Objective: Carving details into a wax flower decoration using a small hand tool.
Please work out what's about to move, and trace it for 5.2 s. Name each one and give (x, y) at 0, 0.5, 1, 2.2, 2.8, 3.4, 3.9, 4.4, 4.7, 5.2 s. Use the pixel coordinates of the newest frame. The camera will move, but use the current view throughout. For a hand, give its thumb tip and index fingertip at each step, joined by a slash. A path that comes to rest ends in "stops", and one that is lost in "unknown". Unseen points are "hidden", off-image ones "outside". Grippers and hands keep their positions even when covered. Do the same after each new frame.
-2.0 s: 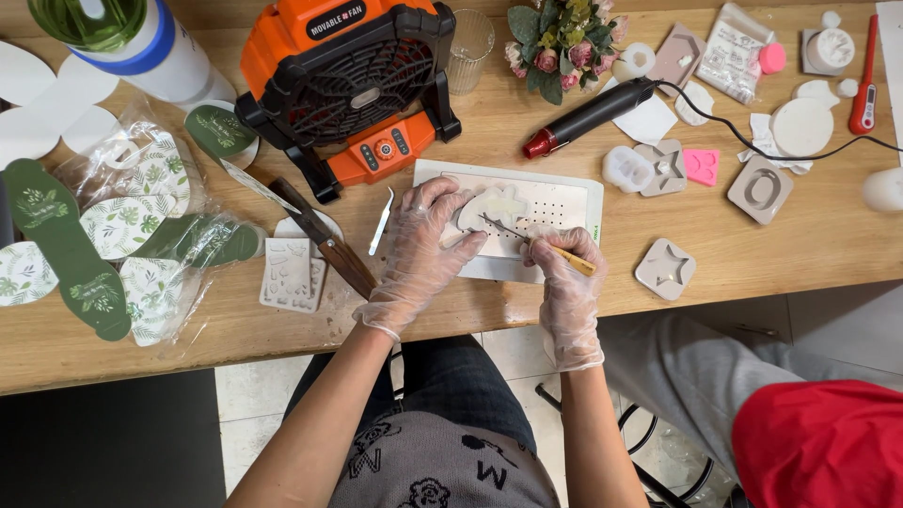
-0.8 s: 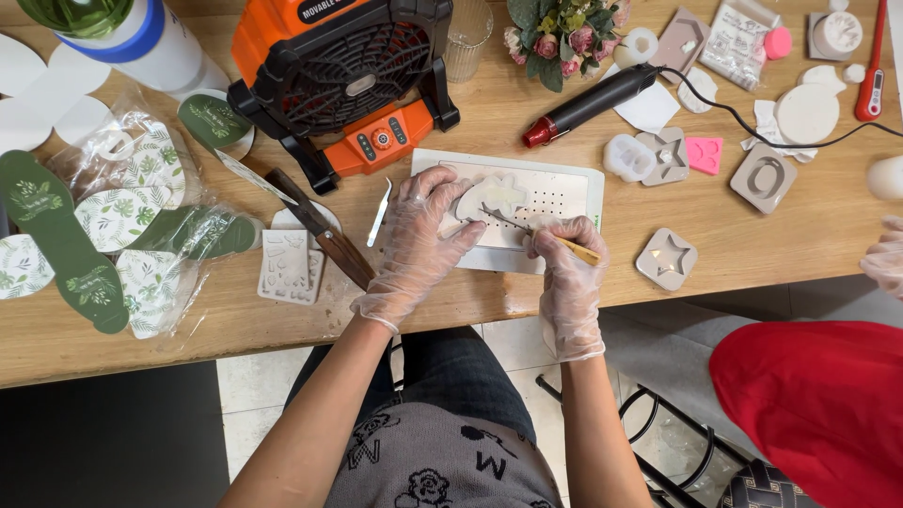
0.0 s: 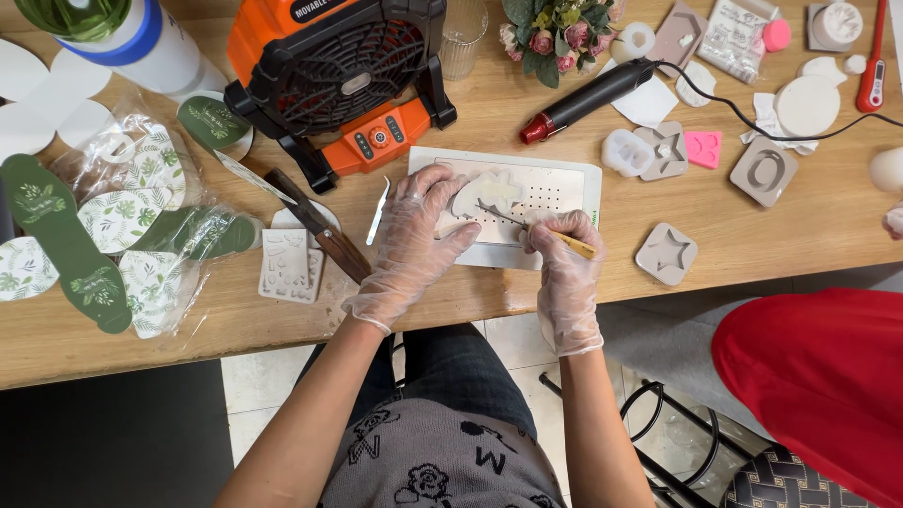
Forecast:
wooden-handled needle carving tool: (545, 231) (546, 230) (555, 228) (560, 22) (605, 176) (547, 217) (534, 219) (528, 222) stops
left hand: (476, 230)/(468, 183) (476, 230)/(468, 183) (482, 227)/(469, 177) (388, 292)/(377, 262) (448, 268)/(434, 214) (480, 218)/(471, 179) stops
right hand: (529, 226)/(541, 233) (538, 229)/(548, 236) (552, 224)/(561, 229) (540, 31)/(547, 18) (621, 175)/(620, 177) (531, 207)/(543, 208) (518, 214)/(531, 211) (511, 219)/(525, 213) stops

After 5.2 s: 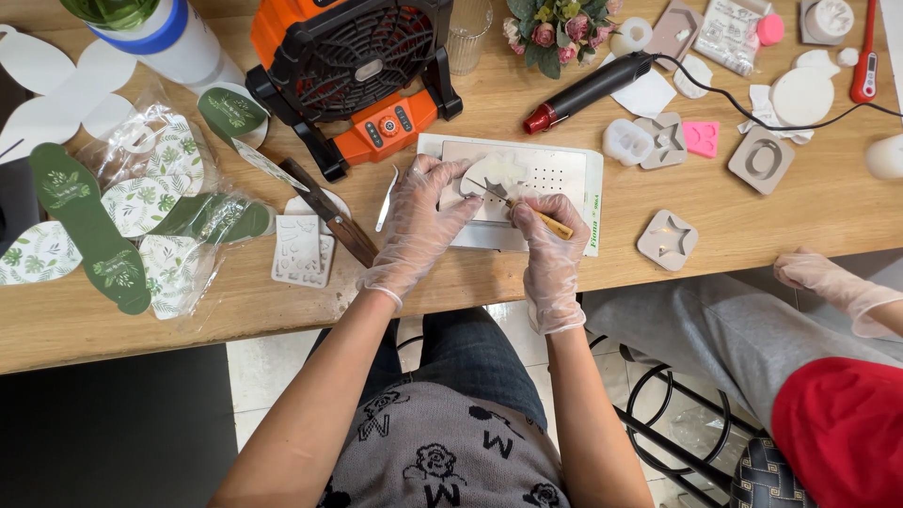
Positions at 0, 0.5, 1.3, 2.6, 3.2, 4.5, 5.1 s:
wooden-handled needle carving tool: (528, 212) (540, 202) (529, 207) (582, 201) (534, 14) (545, 211) (478, 416)
left hand: (479, 205)/(469, 171) (479, 204)/(471, 172) (479, 204)/(472, 168) (480, 203)/(473, 168) (482, 206)/(474, 170) (507, 240)/(488, 211) (315, 433)/(289, 428)
right hand: (513, 207)/(522, 205) (527, 194)/(531, 198) (516, 204)/(521, 207) (552, 190)/(559, 196) (508, 25)/(509, 17) (584, 215)/(572, 227) (519, 402)/(498, 357)

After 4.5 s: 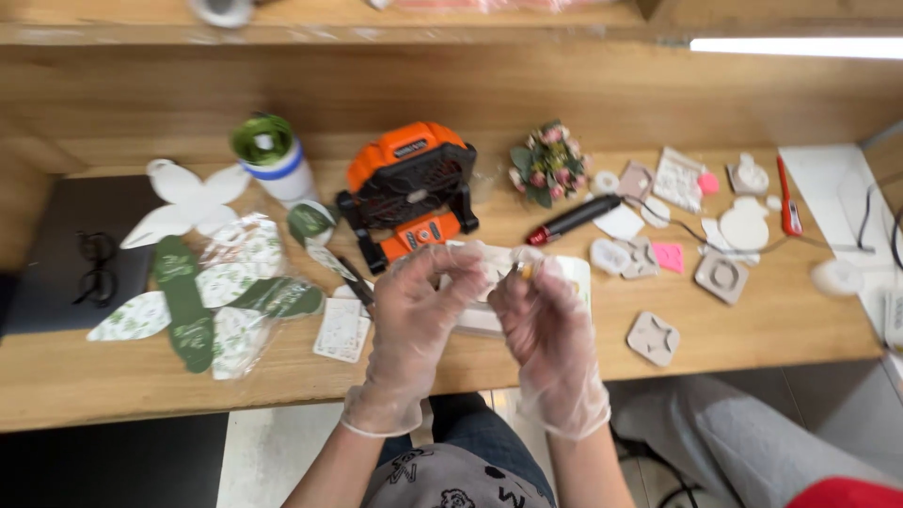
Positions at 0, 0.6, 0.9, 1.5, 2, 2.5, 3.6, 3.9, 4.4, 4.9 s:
wooden-handled needle carving tool: (523, 272) (485, 346) (533, 332) (625, 301) (569, 268) (567, 266) stops
left hand: (498, 278)/(487, 261) (408, 336)/(392, 339) (416, 318)/(425, 330) (485, 332)/(464, 297) (461, 326)/(441, 284) (514, 302)/(497, 248) (517, 292)/(493, 253) stops
right hand: (549, 274)/(542, 283) (507, 354)/(495, 326) (558, 348)/(552, 319) (625, 292)/(634, 297) (557, 262)/(564, 261) (572, 258)/(577, 266) (559, 252)/(562, 258) (565, 253)/(572, 255) (563, 254)/(569, 258) (559, 253)/(564, 256)

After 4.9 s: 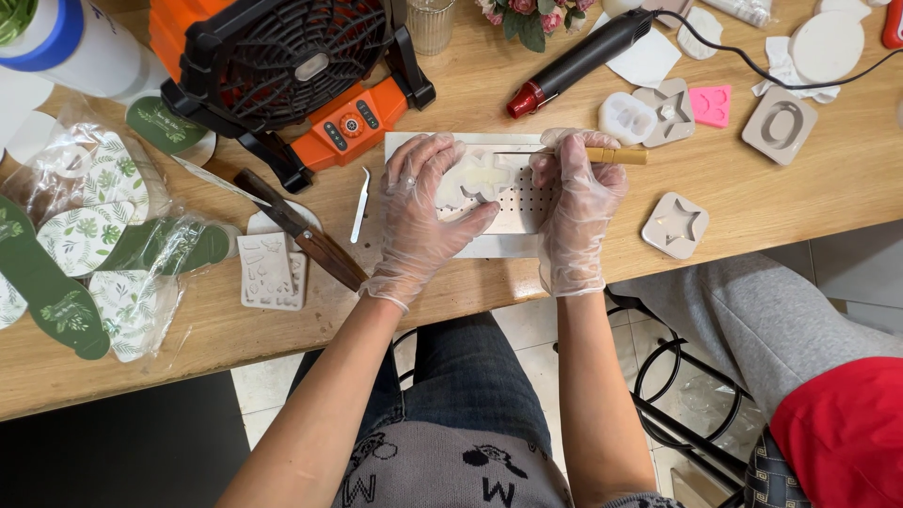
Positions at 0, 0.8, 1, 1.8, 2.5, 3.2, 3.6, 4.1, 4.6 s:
wooden-handled needle carving tool: (574, 154) (573, 154) (570, 154) (570, 156) (579, 164) (574, 160) (571, 160) (577, 154) (575, 179)
left hand: (500, 203)/(464, 147) (499, 204)/(462, 148) (499, 203)/(463, 147) (497, 204)/(463, 151) (499, 204)/(466, 155) (496, 204)/(462, 155) (495, 204)/(461, 156) (498, 210)/(458, 145) (478, 209)/(474, 161)
right hand: (568, 138)/(575, 141) (570, 136)/(583, 141) (568, 137)/(582, 140) (563, 135)/(574, 137) (582, 143)/(583, 151) (571, 142)/(578, 149) (566, 135)/(574, 143) (584, 130)/(584, 139) (584, 162)/(573, 169)

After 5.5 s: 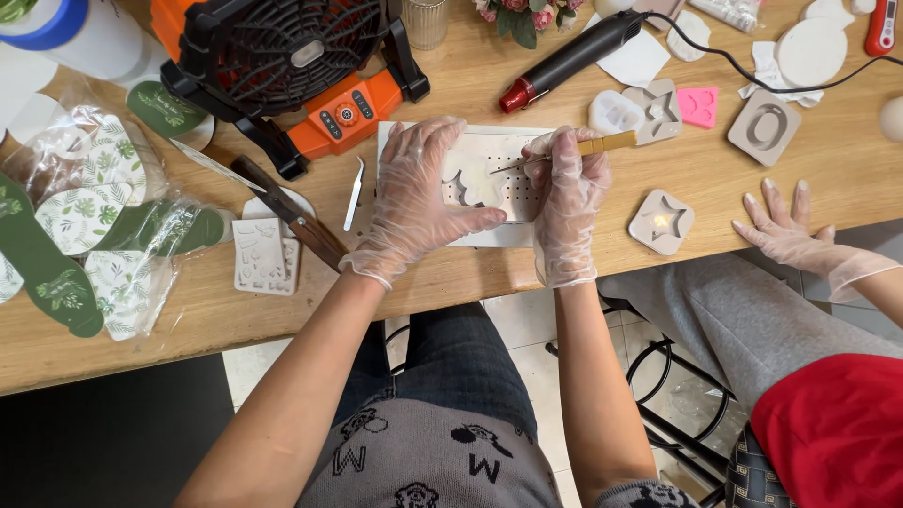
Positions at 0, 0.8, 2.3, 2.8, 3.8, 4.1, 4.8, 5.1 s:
wooden-handled needle carving tool: (567, 151) (577, 147) (562, 149) (567, 145) (558, 133) (550, 131) (539, 119) (539, 118)
left hand: (503, 219)/(466, 126) (507, 213)/(448, 109) (506, 202)/(442, 111) (508, 201)/(443, 112) (505, 201)/(445, 116) stops
right hand: (567, 132)/(559, 141) (591, 125)/(577, 135) (542, 138)/(547, 142) (547, 137)/(550, 142) (541, 114)/(543, 122) (529, 116)/(530, 123) (515, 108)/(514, 115) (517, 106)/(516, 114)

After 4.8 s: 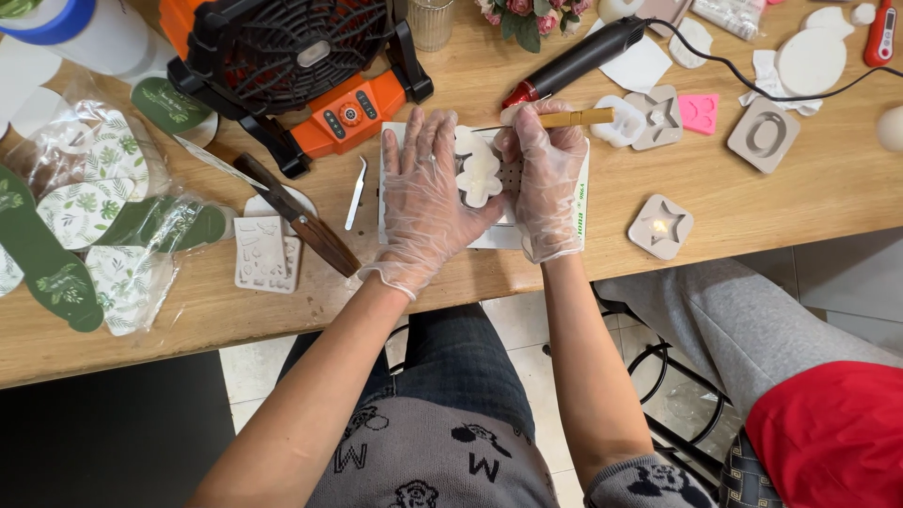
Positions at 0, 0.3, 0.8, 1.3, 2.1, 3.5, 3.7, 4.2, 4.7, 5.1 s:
wooden-handled needle carving tool: (545, 121) (544, 121) (601, 129) (572, 136) (571, 140) (570, 132) (575, 133) (574, 135) stops
left hand: (504, 202)/(450, 116) (503, 202)/(451, 117) (480, 207)/(491, 117) (496, 196)/(483, 118) (485, 192)/(480, 130) (483, 197)/(480, 151) stops
right hand: (522, 110)/(520, 117) (524, 108)/(522, 116) (587, 106)/(590, 113) (559, 120)/(552, 130) (556, 122)/(551, 132) (553, 117)/(551, 130) (562, 118)/(556, 130) (559, 117)/(554, 134) (553, 119)/(549, 135) (554, 113)/(552, 127)

